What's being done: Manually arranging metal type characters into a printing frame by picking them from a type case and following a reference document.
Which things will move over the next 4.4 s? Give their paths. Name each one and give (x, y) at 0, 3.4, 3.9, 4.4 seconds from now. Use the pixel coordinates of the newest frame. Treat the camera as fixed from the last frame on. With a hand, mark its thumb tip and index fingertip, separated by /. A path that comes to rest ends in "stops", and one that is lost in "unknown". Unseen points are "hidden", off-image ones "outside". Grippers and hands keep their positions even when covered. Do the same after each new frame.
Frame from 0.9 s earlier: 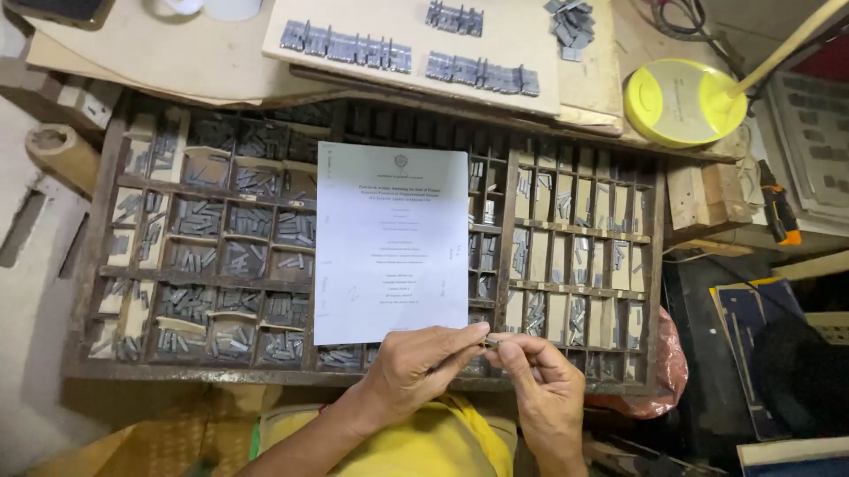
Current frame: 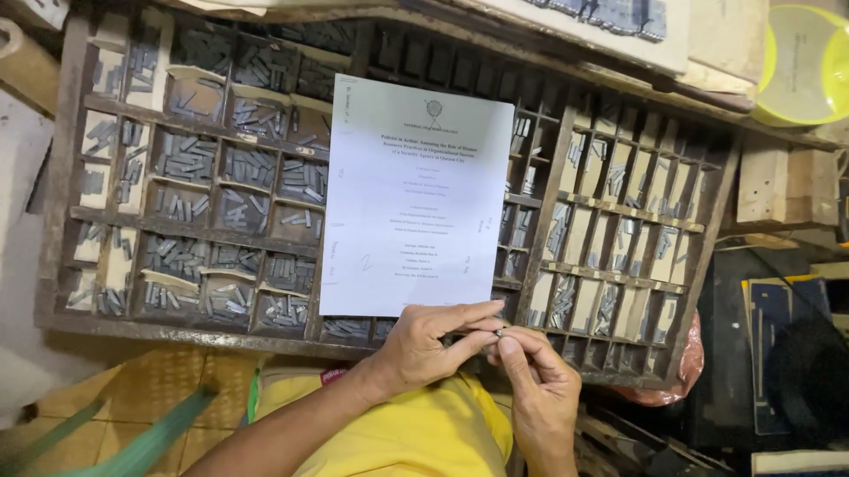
right hand: (505, 343)/(496, 336) outside outside outside

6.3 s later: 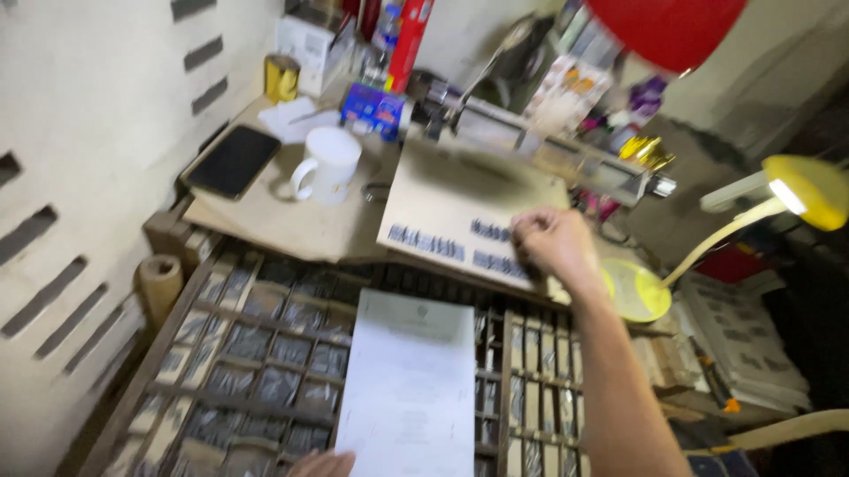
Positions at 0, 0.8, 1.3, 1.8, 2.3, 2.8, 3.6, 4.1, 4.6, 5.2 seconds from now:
small metal type piece: hidden hidden hidden (514, 460) (497, 469) (490, 472) hidden hidden hidden hidden
left hand: outside/(359, 461) outside/(354, 454) outside/(351, 455) outside/(441, 466) outside/(493, 456) outside/(485, 461) outside/(435, 471) outside/(438, 468) outside/(440, 473) outside/(467, 467)
right hand: (527, 234)/(511, 237) (493, 453)/(483, 436) (479, 425)/(490, 439) (526, 469)/(507, 470) (505, 476)/(489, 458) outside/(500, 461) (615, 392)/(608, 379) (621, 380)/(606, 362) (622, 384)/(621, 371) (528, 471)/(518, 469)

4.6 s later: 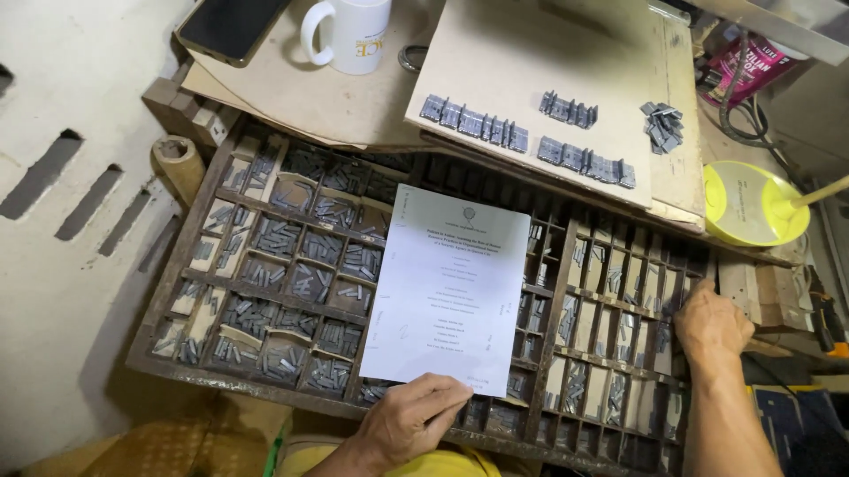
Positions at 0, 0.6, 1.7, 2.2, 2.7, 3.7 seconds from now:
flat metal spacer: hidden hidden hidden hidden (720, 119) (682, 156)
left hand: (461, 406)/(471, 390) (491, 408)/(502, 390) unknown
right hand: (702, 314)/(703, 300) (570, 395)/(560, 391) (684, 292)/(667, 282) (680, 136)/(684, 131) (726, 128)/(728, 131) (698, 175)/(698, 163)

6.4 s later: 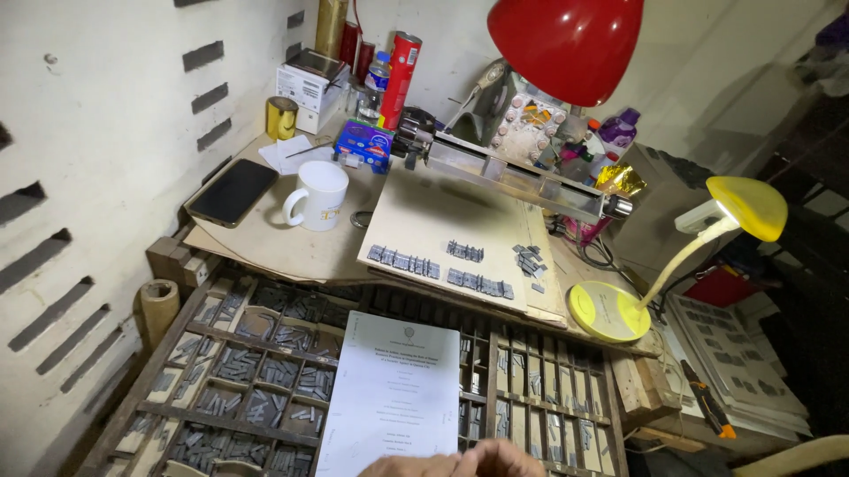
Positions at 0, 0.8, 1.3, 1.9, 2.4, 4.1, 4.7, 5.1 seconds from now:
right hand: (468, 466)/(466, 453) (483, 271)/(487, 263) (485, 274)/(481, 231) (460, 272)/(456, 233) (468, 267)/(460, 227) outside outside outside

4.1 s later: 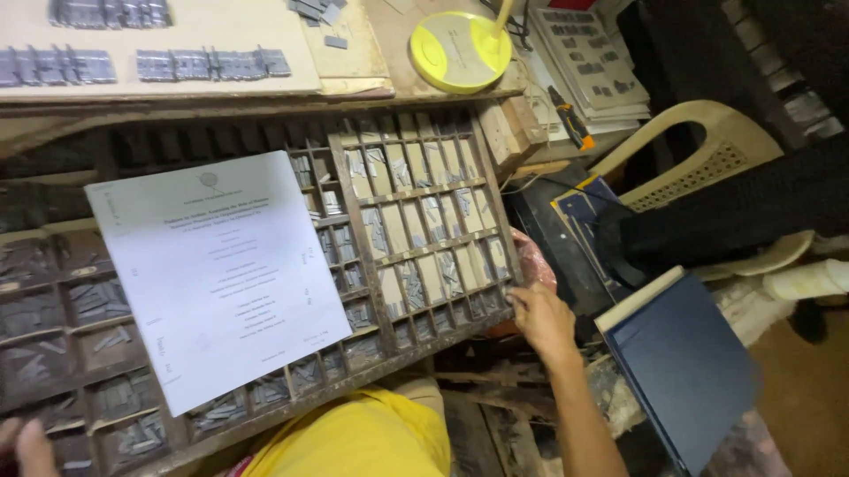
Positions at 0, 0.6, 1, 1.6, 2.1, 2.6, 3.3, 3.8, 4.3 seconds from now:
right hand: (514, 302)/(509, 293) (472, 309)/(470, 295) (432, 320)/(426, 312) (367, 332)/(356, 334) (381, 179)/(377, 155) (366, 181)/(358, 158) (390, 266)/(383, 256) (368, 316)/(359, 317) (497, 225)/(489, 205)

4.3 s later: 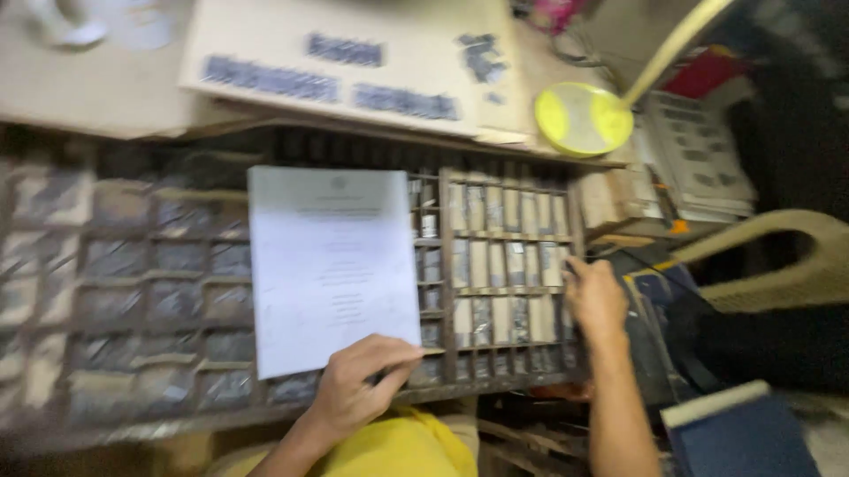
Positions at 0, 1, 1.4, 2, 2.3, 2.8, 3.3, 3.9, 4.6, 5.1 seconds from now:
short row of metal type: (387, 370) (387, 367) (389, 369) (401, 376) (401, 375) (401, 372) (404, 374) (387, 354) (393, 342) (382, 345)
small metal type piece: hidden (457, 344) (447, 357) (422, 369) hidden hidden hidden hidden hidden hidden
left hand: (413, 364)/(422, 352) (411, 367)/(405, 332) (412, 369)/(406, 333) (416, 375)/(410, 343) (417, 374)/(413, 341) (416, 372)/(413, 337) (418, 374)/(417, 339) (405, 358)/(404, 328) (405, 344)/(405, 324) (393, 354)/(389, 321)
right hand: (572, 283)/(568, 262) (469, 350)/(463, 335) (461, 360)/(455, 344) (431, 360)/(420, 364) (428, 365)/(420, 370) (431, 366)/(412, 367) (436, 370)/(416, 361) (459, 287)/(450, 289) (418, 330)/(409, 328) (468, 230)/(464, 213)

